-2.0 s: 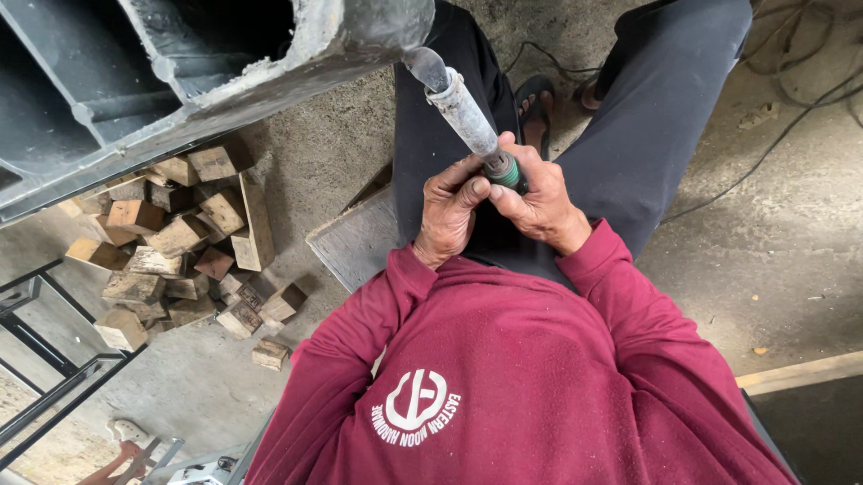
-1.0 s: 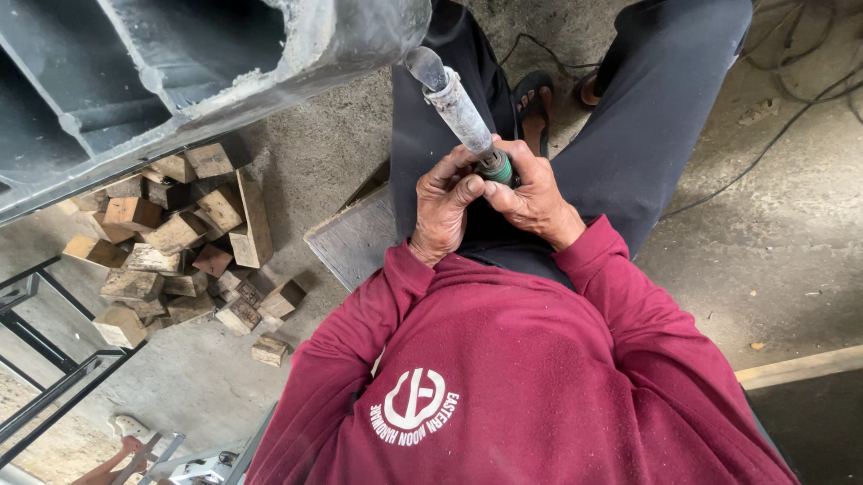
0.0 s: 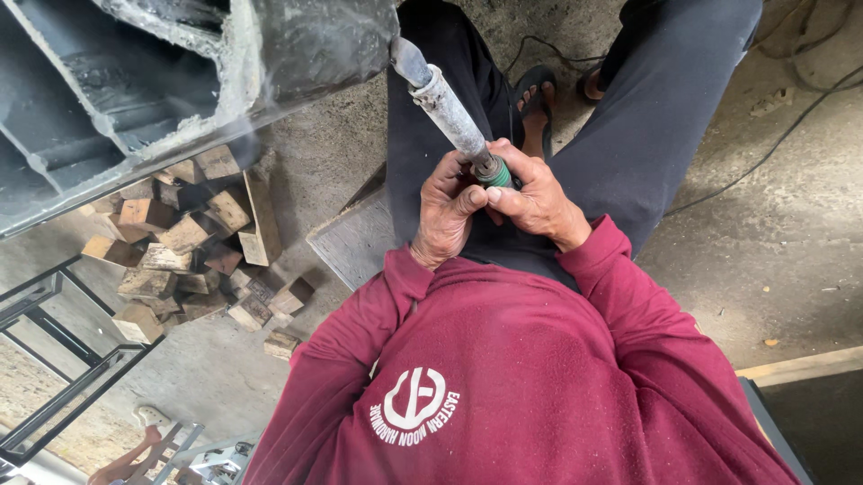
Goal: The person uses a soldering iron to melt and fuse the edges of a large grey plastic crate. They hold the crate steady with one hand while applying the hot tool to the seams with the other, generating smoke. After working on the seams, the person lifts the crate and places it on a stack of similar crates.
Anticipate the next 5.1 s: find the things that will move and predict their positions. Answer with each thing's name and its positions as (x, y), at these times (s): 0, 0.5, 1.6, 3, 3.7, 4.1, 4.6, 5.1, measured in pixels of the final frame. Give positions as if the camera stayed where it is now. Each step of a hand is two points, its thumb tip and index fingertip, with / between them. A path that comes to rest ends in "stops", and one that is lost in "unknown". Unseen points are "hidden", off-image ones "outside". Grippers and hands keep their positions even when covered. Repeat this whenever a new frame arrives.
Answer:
soldering iron with green and black handle: (467, 136) (464, 143) (563, 75) (559, 102) (566, 93) (563, 86) (577, 86) (552, 86)
left hand: (480, 192)/(485, 149) (482, 202)/(482, 161) (590, 146)/(587, 119) (596, 144)/(608, 103) (607, 139)/(616, 107) (604, 136)/(608, 99) (617, 131)/(620, 99) (592, 123)/(594, 87)
right hand: (489, 194)/(475, 162) (492, 200)/(473, 172) (587, 141)/(597, 87) (598, 127)/(611, 75) (608, 124)/(614, 69) (603, 116)/(608, 62) (611, 127)/(618, 69) (572, 117)/(592, 58)

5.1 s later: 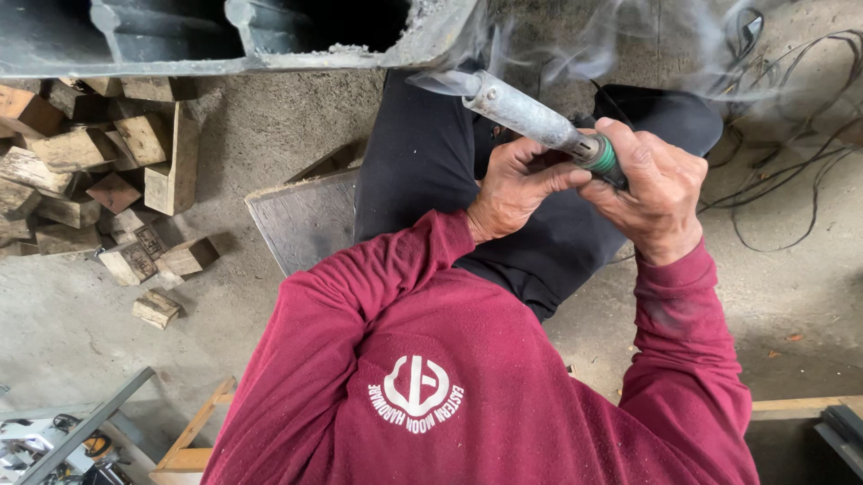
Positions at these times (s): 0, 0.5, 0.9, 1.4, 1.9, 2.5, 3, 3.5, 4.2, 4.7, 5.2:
soldering iron with green and black handle: (560, 132) (570, 129) (560, 156) (434, 198) (410, 191) (407, 189) (404, 188) (400, 194) (542, 103) hidden hidden
left hand: (579, 175)/(588, 145) (588, 170)/(598, 146) (503, 179)/(503, 148) (389, 137)/outside (400, 126)/outside (318, 76)/outside (330, 71)/outside (328, 79)/outside outside unknown
right hand: (569, 164)/(607, 122) (581, 160)/(619, 116) (550, 211)/(548, 177) (451, 255)/(434, 236) (421, 254)/(406, 244) (417, 252)/(399, 245) (411, 251)/(396, 243) (413, 258)/(396, 246) (598, 143)/(575, 159) unknown

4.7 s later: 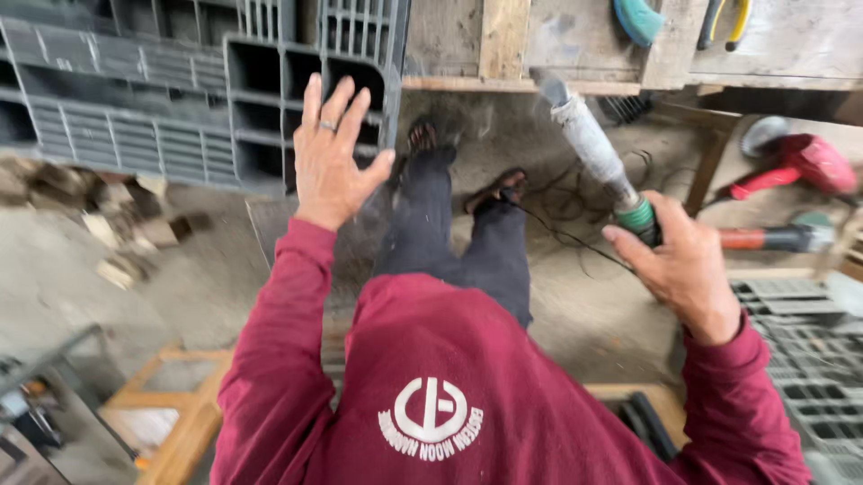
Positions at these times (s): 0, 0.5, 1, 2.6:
soldering iron with green and black handle: (610, 175) (696, 52) outside outside
left hand: (388, 152)/(366, 90) (397, 88)/(369, 47) outside/(708, 2) outside
right hand: (608, 230)/(635, 196) (693, 112)/(741, 67) outside outside

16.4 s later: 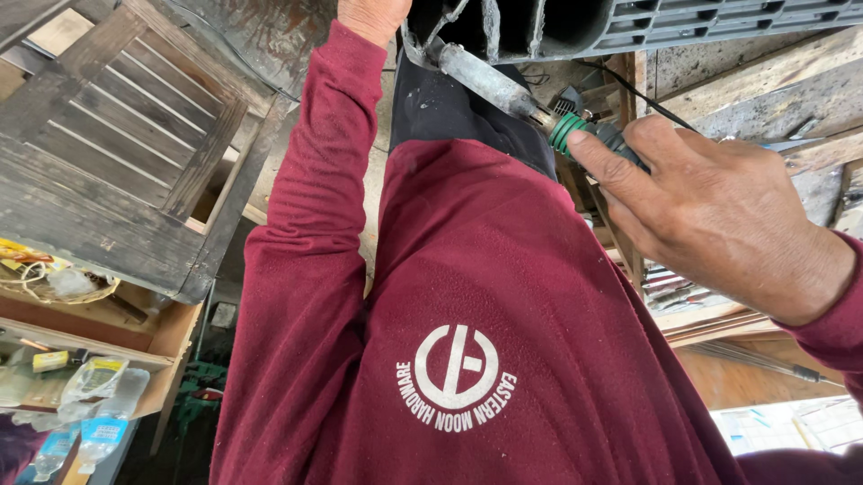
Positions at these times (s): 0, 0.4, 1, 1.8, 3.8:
soldering iron with green and black handle: (529, 109) (578, 152) (726, 211) (812, 251) outside
right hand: (609, 195)/(582, 136) (626, 249)/(648, 184) (655, 257)/(693, 230) (773, 254)/(784, 253) outside

